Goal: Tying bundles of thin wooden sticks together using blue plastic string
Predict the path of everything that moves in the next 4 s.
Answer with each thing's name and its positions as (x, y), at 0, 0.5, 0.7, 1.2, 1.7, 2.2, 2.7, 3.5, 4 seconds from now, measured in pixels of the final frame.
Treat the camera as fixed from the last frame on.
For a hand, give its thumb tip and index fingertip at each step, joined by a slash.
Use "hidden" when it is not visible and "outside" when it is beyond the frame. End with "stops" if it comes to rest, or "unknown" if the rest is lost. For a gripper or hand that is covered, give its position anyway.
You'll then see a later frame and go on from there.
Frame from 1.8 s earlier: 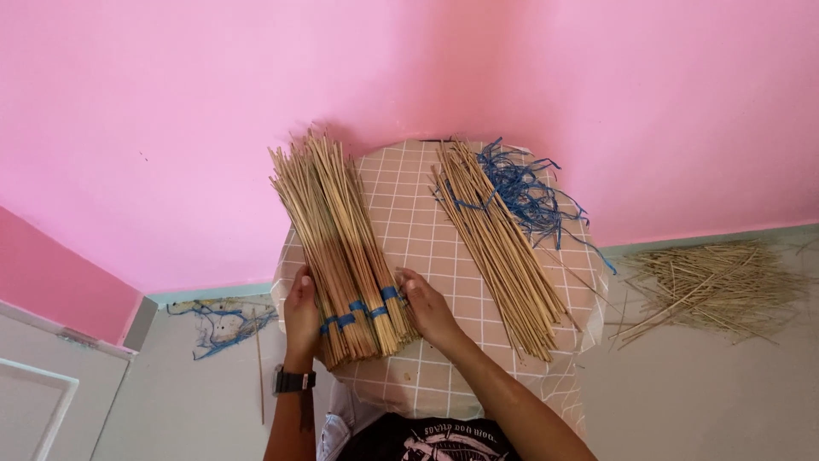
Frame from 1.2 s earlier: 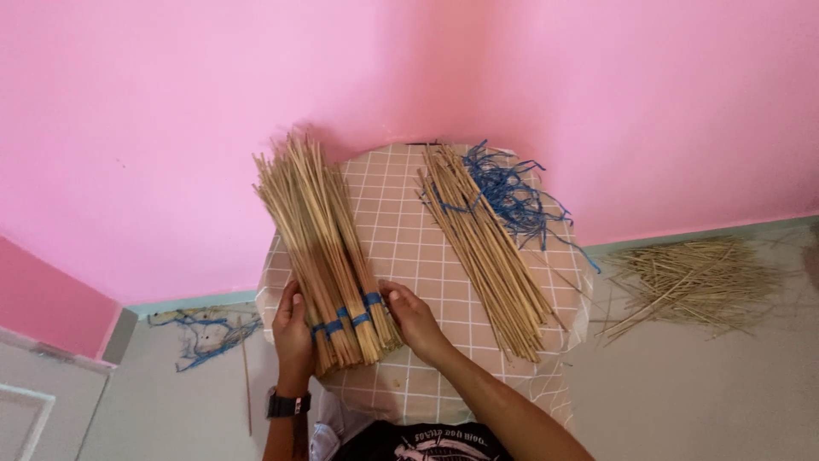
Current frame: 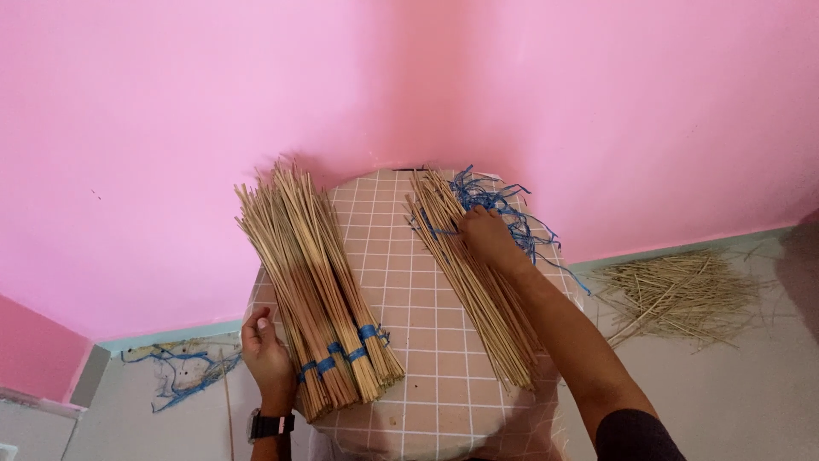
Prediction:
tangle of blue plastic strings: (502, 207) (487, 219) (484, 215) (483, 206) (491, 203) (487, 202) (489, 215) (483, 223) (483, 223)
right hand: (463, 237)/(464, 232) (476, 177)/(470, 180) (487, 178)/(485, 176) (491, 239)/(486, 243) (469, 230)/(469, 233) (481, 235)/(477, 232) (506, 219)/(509, 202) (471, 303)/(513, 290) (484, 297)/(483, 298)

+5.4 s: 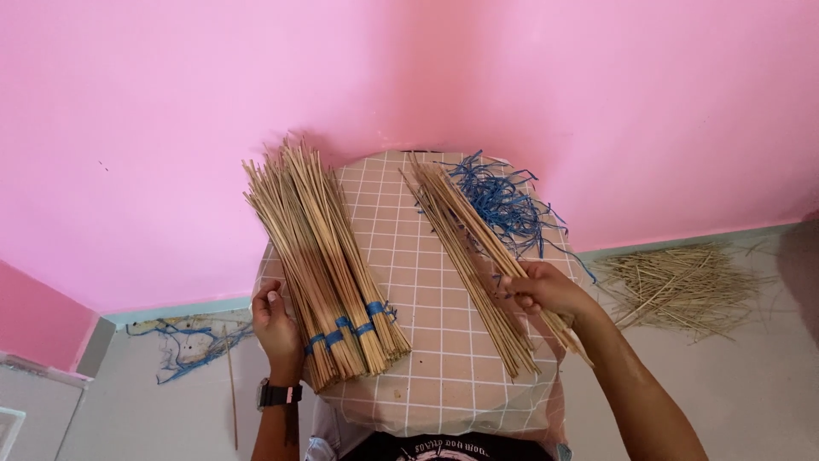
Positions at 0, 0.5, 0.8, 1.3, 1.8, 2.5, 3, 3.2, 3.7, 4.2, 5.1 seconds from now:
handful of loose thin wooden sticks: (495, 252) (503, 248) (498, 277) (500, 248) (622, 185) (541, 214) (409, 250) (399, 251) (417, 253) (423, 269) (429, 273)
left hand: (269, 293)/(273, 283) (329, 296)/(327, 270) (434, 335)/(434, 306) (484, 319)/(464, 290) (457, 305)/(444, 268) (353, 296)/(344, 267) (396, 246)/(402, 228) (400, 228)/(402, 219) (393, 215)/(398, 217) (394, 226)/(396, 230) (389, 243)/(388, 235)
right hand: (509, 284)/(509, 283) (515, 286)/(515, 292) (506, 307)/(510, 318) (513, 318)/(500, 311) (513, 312)/(516, 307) (458, 327)/(460, 325) (427, 334)/(420, 340) (420, 340)/(414, 348) (418, 277)/(418, 283) (419, 284)/(421, 290) (424, 284)/(429, 292)

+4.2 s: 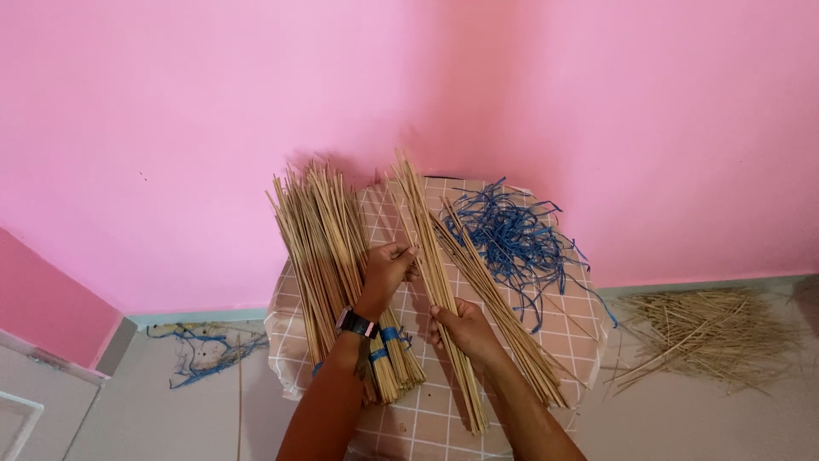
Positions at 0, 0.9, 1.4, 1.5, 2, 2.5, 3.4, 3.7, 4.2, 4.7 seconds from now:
handful of loose thin wooden sticks: (439, 292) (445, 298) (443, 294) (442, 294) (462, 293) (460, 293) (445, 296) (449, 299) (446, 298) (461, 297)
small bunch of thin wooden sticks: hidden hidden hidden hidden (425, 338) (428, 335) (438, 356) (438, 356) (438, 356) (433, 334)
left hand: (412, 247)/(414, 251) (406, 263)/(405, 254) (413, 255)/(407, 246) (406, 251)/(404, 245) (408, 264)/(404, 255) (416, 277)/(414, 270) (423, 260)/(418, 253) (420, 260)/(417, 252) (417, 255)/(412, 250) (412, 260)/(408, 253)
right hand: (435, 308)/(437, 315) (440, 308)/(444, 317) (437, 309)/(440, 318) (439, 311)/(442, 316) (454, 301)/(454, 306) (453, 309)/(452, 305) (440, 311)/(440, 316) (439, 313)/(438, 313) (441, 317)/(439, 315) (453, 303)/(454, 307)

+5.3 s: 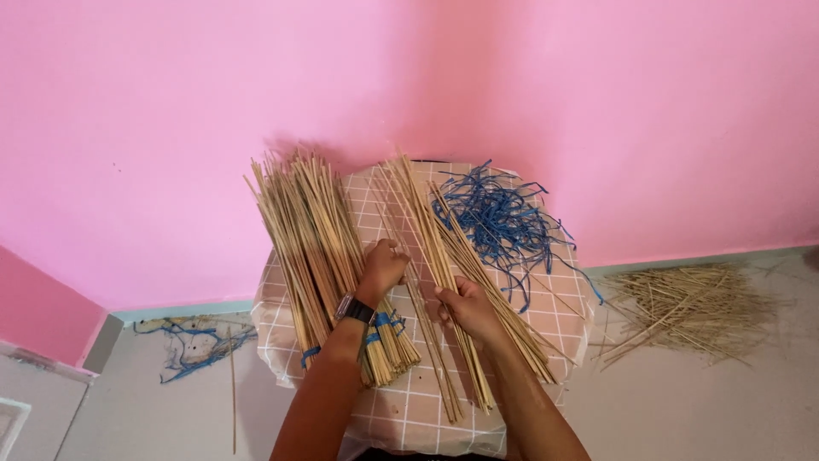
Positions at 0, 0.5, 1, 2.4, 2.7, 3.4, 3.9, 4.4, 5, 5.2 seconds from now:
left hand: (406, 255)/(398, 246) (405, 232)/(407, 231) (400, 238)/(402, 237) (397, 228)/(403, 228) (373, 222)/(387, 224) (400, 240)/(403, 237) (395, 230)/(401, 233) (387, 231)/(395, 229) (411, 255)/(406, 242) (412, 237)/(413, 236)

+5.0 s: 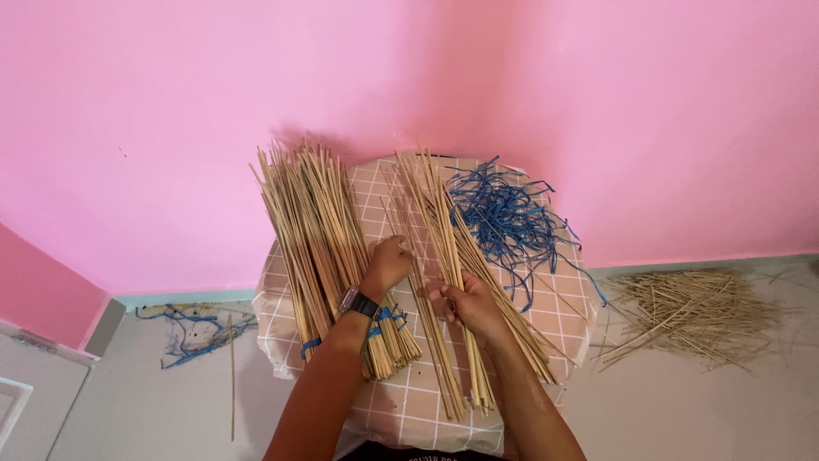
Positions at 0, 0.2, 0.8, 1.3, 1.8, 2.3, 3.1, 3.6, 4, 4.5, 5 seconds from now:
left hand: (409, 253)/(403, 240) (410, 235)/(410, 234) (422, 243)/(418, 236) (401, 233)/(402, 221) (405, 252)/(402, 237) (407, 255)/(401, 240) (416, 266)/(414, 261) (420, 236)/(419, 237) (402, 230)/(407, 230) (396, 226)/(397, 226) (404, 237)/(402, 234)

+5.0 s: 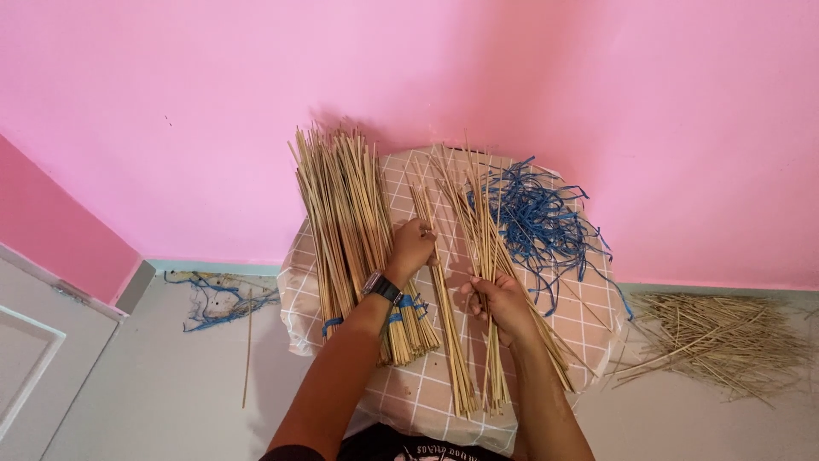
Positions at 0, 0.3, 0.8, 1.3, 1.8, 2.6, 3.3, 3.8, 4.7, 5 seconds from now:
left hand: (432, 230)/(429, 226) (433, 238)/(427, 228) (450, 256)/(431, 236) (440, 247)/(442, 239) (450, 226)/(451, 222) (437, 220)/(444, 218) (433, 233)/(438, 236) (433, 216)/(439, 216) (446, 234)/(437, 212) (432, 230)/(427, 213)
right hand: (478, 281)/(475, 274) (477, 282)/(475, 274) (474, 283)/(470, 276) (475, 282)/(471, 279) (475, 279)/(471, 283) (471, 280)/(473, 288) (479, 275)/(480, 279) (471, 285)/(469, 291) (474, 281)/(469, 287) (486, 274)/(484, 277)

